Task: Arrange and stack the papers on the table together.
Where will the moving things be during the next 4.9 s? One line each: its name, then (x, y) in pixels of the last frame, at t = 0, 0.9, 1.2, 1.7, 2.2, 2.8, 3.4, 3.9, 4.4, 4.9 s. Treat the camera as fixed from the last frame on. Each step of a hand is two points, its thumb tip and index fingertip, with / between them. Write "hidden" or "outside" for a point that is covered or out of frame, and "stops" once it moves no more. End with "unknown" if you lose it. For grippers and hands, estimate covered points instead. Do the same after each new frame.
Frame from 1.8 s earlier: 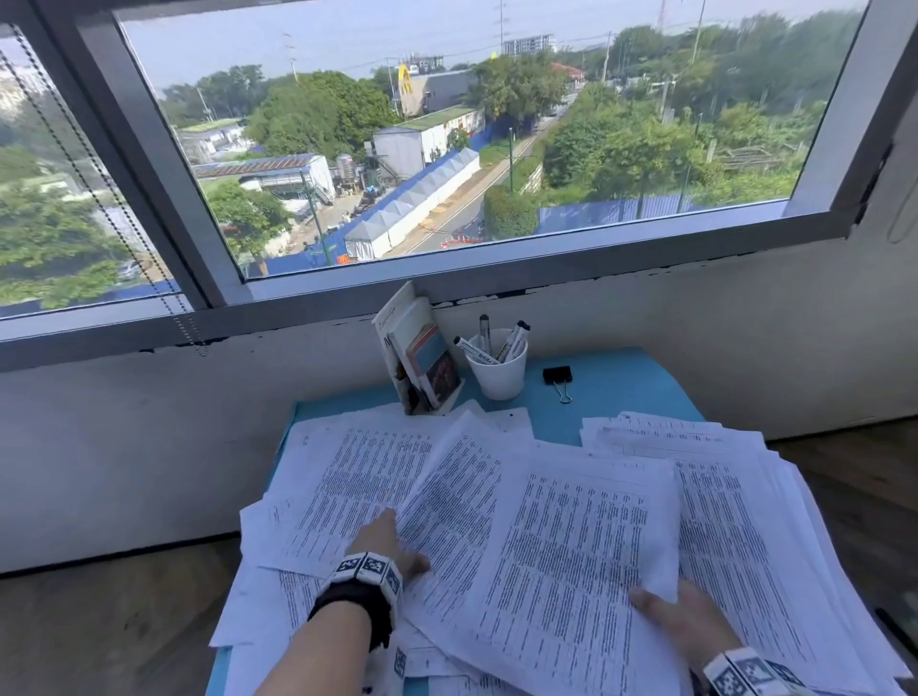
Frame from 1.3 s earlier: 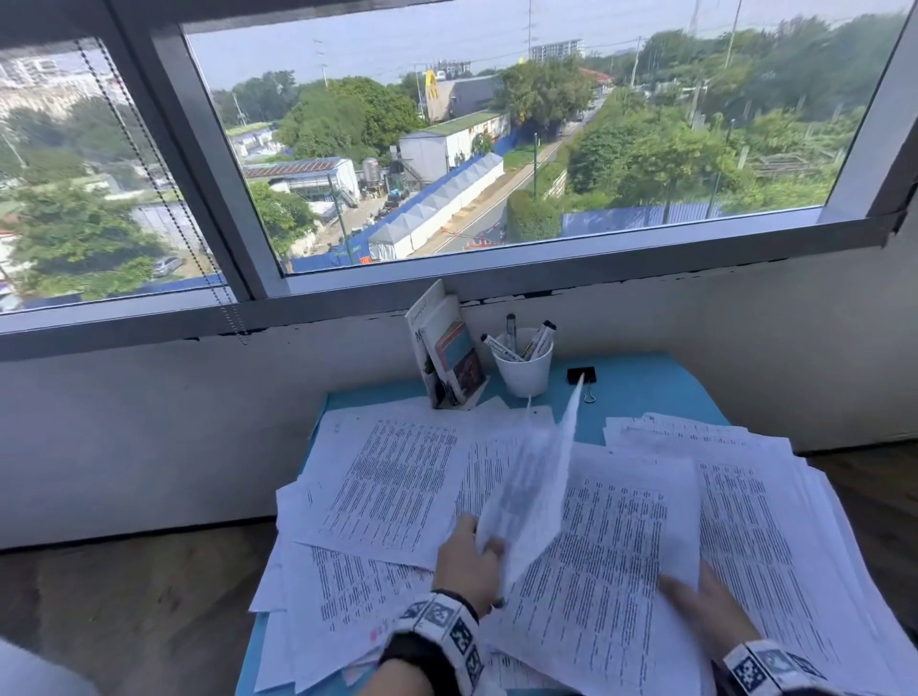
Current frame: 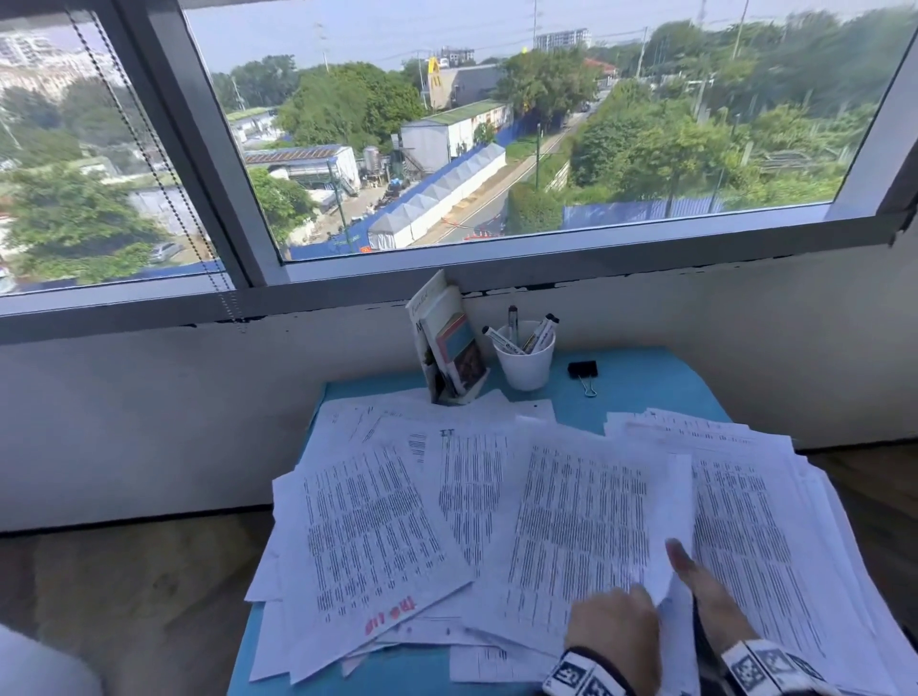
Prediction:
printed sheet with red writing: (366, 552) (390, 518) (580, 543) (607, 536) (745, 546) (767, 550) stops
printed sheet marked IT: (470, 495) (470, 495) (470, 495) (470, 495) (470, 495) (500, 526) (619, 494) (626, 490) (631, 491) (559, 430)
printed sheet: hidden hidden (387, 484) (387, 484) (387, 484) (387, 484) (443, 484) (446, 485) (434, 484) (488, 510)
left hand: (628, 619)/(619, 591) (438, 527)/(432, 486) (634, 633)/(622, 569) (520, 539)/(502, 513) (469, 565)/(409, 543) (422, 549)/(418, 540) (489, 564)/(451, 502) (483, 540)/(491, 530) (466, 510)/(456, 528) (575, 474)/(561, 493)
right hand: (655, 534)/(643, 563) (642, 577)/(650, 563) (664, 554)/(648, 560) (653, 545)/(654, 535) (812, 564)/(830, 527) (614, 541)/(619, 513) (663, 553)/(671, 555) (659, 554)/(663, 549) (664, 539)/(661, 538) (562, 571)/(566, 530)

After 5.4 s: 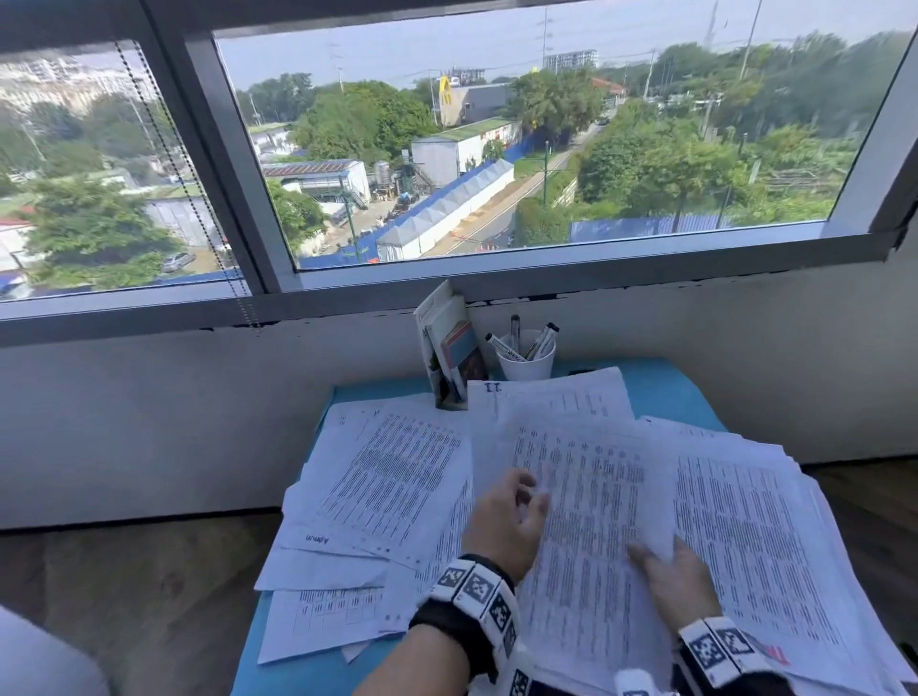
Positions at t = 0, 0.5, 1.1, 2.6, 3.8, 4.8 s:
printed sheet: (581, 538) (595, 552) hidden hidden hidden hidden
printed sheet: (390, 481) (400, 466) (586, 539) hidden hidden hidden
hole-punched printed sheet: (438, 560) (438, 560) (438, 560) (594, 541) (740, 526) (740, 526)
printed sheet marked Admin: (313, 524) (313, 524) (313, 524) (313, 524) (415, 485) (602, 537)
sheet with a red letter A: hidden hidden hidden (484, 464) (484, 464) (440, 451)
left hand: (544, 488)/(536, 481) (419, 525)/(416, 528) (669, 620)/(639, 607) (537, 551)/(507, 531) (472, 512)/(471, 505) (435, 504)/(439, 500)
right hand: (627, 544)/(633, 551) (655, 548)/(668, 584) (646, 561)/(655, 558) (628, 557)/(637, 540) (584, 516)/(587, 513) (636, 559)/(642, 570)

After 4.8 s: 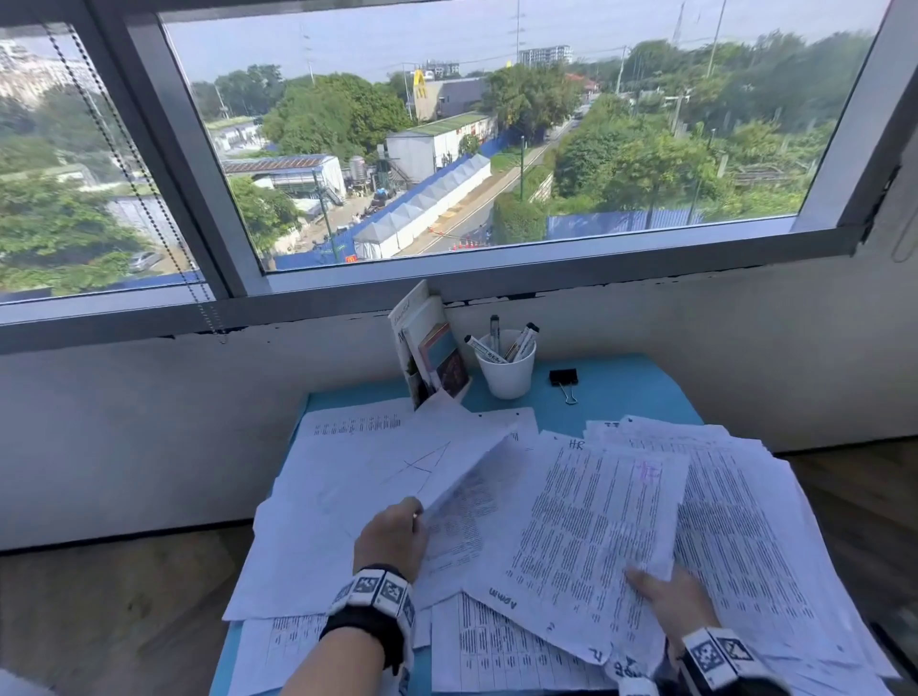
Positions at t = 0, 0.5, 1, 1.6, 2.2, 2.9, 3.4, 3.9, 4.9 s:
sheet with a red letter A: (416, 471) (564, 526) (566, 533) hidden hidden hidden hidden hidden hidden
blank white sheet: (294, 552) (294, 552) (336, 516) (572, 543) (577, 545) (579, 567) hidden hidden hidden
sheet with handwritten notes: (466, 524) (466, 524) (466, 524) (466, 524) (428, 520) (383, 450) (577, 561) (593, 556) hidden
printed sheet: hidden hidden hidden (313, 586) (313, 586) (313, 586) (313, 586) (313, 586) (561, 542)
left hand: (415, 518)/(420, 512) (637, 600)/(626, 593) (378, 552)/(370, 546) (623, 615)/(611, 608) (408, 558)/(350, 566) (348, 488)/(347, 475) (529, 609)/(529, 613) (433, 552)/(396, 542) (640, 576)/(602, 553)
right hand: (622, 564)/(628, 575) (623, 566)/(628, 563) (627, 578)/(626, 566) (643, 551)/(607, 574) (615, 574)/(626, 566) (617, 574)/(625, 568) (640, 546)/(620, 567) (624, 576)/(625, 574) (598, 554)/(603, 567)

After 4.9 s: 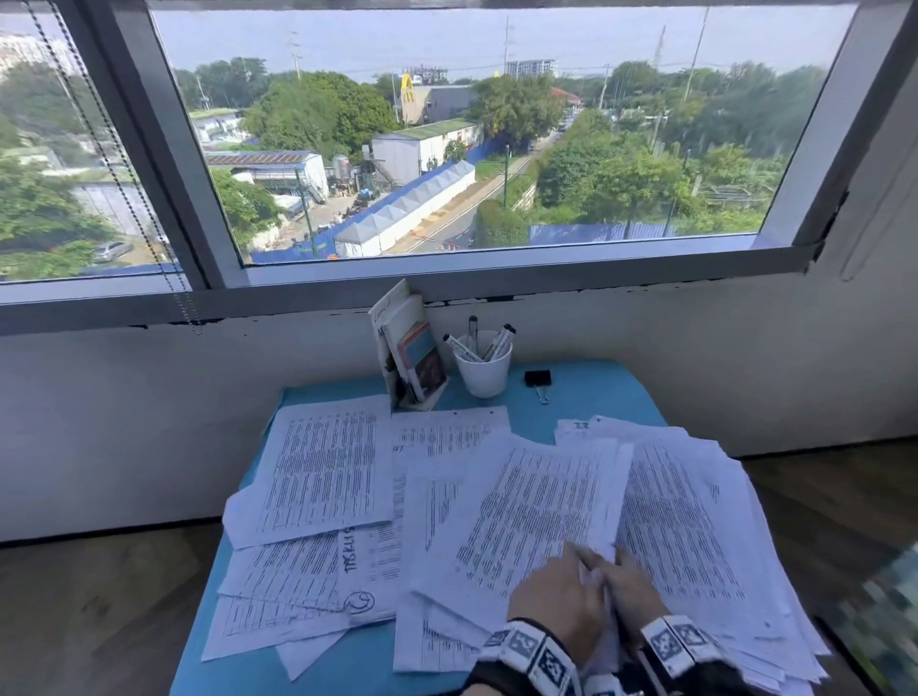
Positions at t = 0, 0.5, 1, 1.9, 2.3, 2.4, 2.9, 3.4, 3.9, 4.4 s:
printed sheet: (528, 524) (665, 513) (677, 529) stops
printed sheet: (427, 531) (427, 531) (427, 531) (541, 529) (540, 519) (542, 524) hidden hidden hidden hidden
printed sheet: (318, 466) (318, 466) (318, 466) (318, 466) (345, 420) (364, 408) (522, 507) (539, 516) stops
sheet marked TASKLIST with circled number: (366, 560) (366, 560) (366, 560) (366, 560) (366, 560) (366, 560) (366, 560) (417, 515) (419, 501) (363, 436)
left hand: (602, 563)/(568, 543) (451, 581)/(391, 553) (455, 590)/(396, 569) (395, 532)/(368, 486) (368, 497)/(377, 483) (382, 487)/(394, 465) (587, 624)/(569, 609) (405, 556)/(379, 563) (421, 557)/(381, 543) (381, 484)/(379, 474)
right hand: (565, 545)/(569, 558) (724, 542)/(730, 523) (699, 550)/(721, 503) (577, 557)/(596, 576) (574, 551)/(593, 571) (575, 553)/(593, 570) (559, 566)/(582, 577) (572, 565)/(577, 578) stops

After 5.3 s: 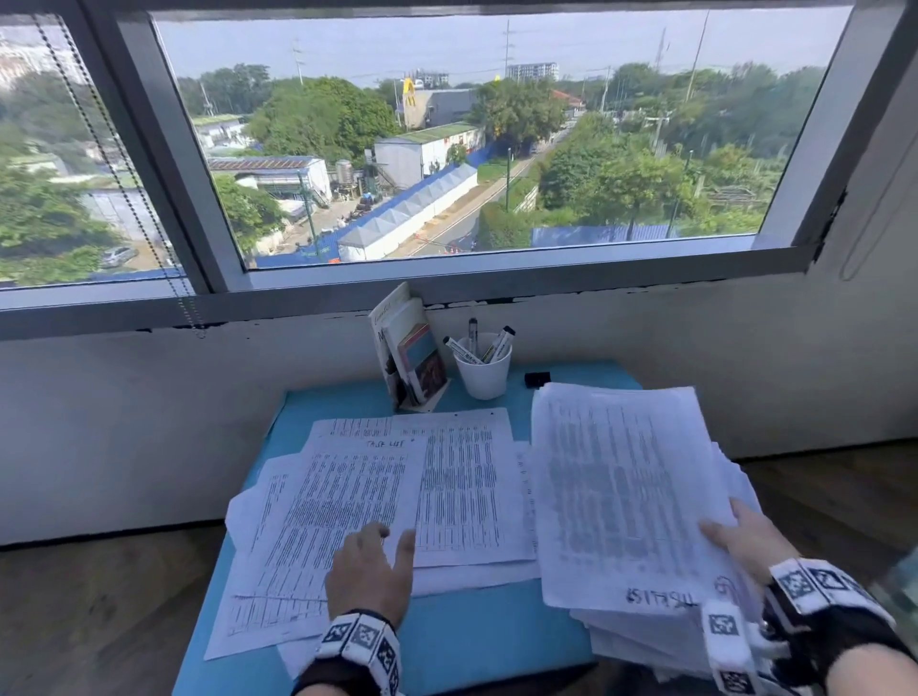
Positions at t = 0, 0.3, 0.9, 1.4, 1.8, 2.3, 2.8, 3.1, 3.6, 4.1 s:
sheet marked TASKLIST with circled number: (631, 495) (656, 534) (692, 533) stops
printed sheet headed Task List: (337, 509) (337, 509) (324, 513) (552, 472) (579, 500) (581, 505) (582, 509) (604, 504) hidden hidden
printed sheet: (466, 485) (466, 485) (466, 485) (466, 485) (425, 480) (428, 483) (426, 483) (487, 443) (556, 511) (551, 509)
printed sheet: hidden hidden (290, 543) (290, 543) (290, 543) (290, 543) (290, 543) (290, 543) (290, 543) (344, 498)
left hand: (413, 527)/(391, 531) (418, 579)/(367, 534) (385, 511)/(382, 497) (516, 546)/(514, 529) (422, 574)/(446, 527) (440, 524)/(442, 507) (454, 540)/(451, 540) (539, 526)/(535, 518) (512, 553)/(496, 522) (378, 524)/(379, 491)
right hand: (696, 523)/(697, 507) (730, 570)/(742, 548) (481, 550)/(484, 544) (591, 536)/(599, 536) (602, 565)/(610, 582) (614, 563)/(620, 570) (611, 564)/(617, 566) (606, 563)/(615, 564) (591, 558)/(606, 557) (603, 559)/(610, 555)

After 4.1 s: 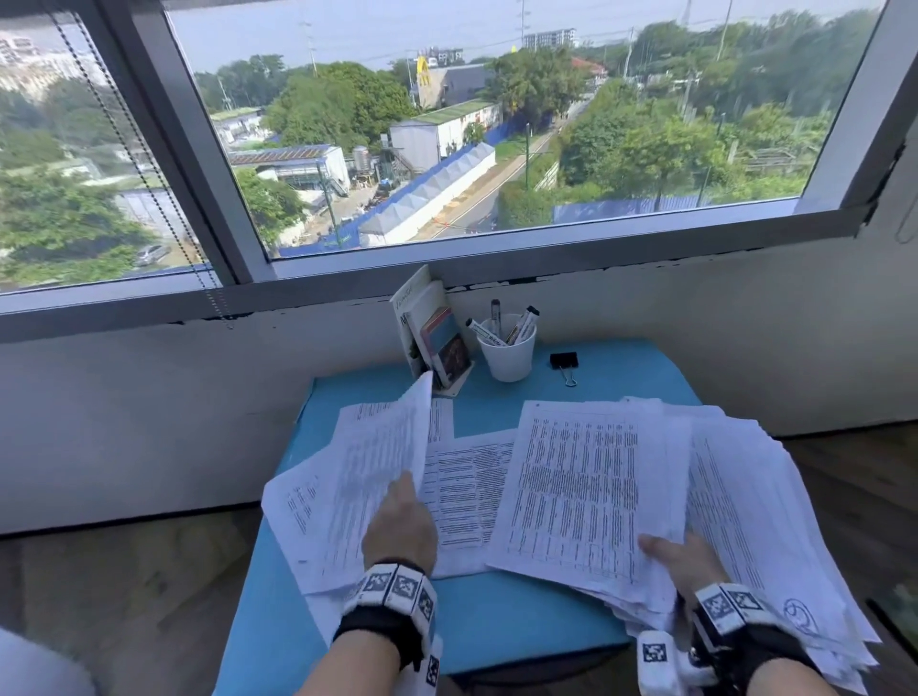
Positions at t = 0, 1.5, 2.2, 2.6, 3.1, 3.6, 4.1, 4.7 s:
printed sheet: (373, 481) (565, 510) hidden hidden hidden hidden hidden hidden
printed sheet: (466, 499) (322, 393) (537, 489) (565, 474) (660, 496) stops
left hand: (407, 506)/(407, 474) (335, 480)/(307, 483) (580, 585)/(575, 590) (544, 525)/(553, 585) (451, 532)/(424, 491) (444, 525)/(430, 511) (449, 530)/(433, 507) (467, 538)/(439, 512)
right hand: (636, 541)/(643, 537) (628, 549)/(637, 536) (610, 527)/(624, 525) (636, 520)/(640, 505) (748, 538)/(773, 508) (597, 533)/(599, 486) (526, 583)/(513, 544) (525, 579)/(512, 545)

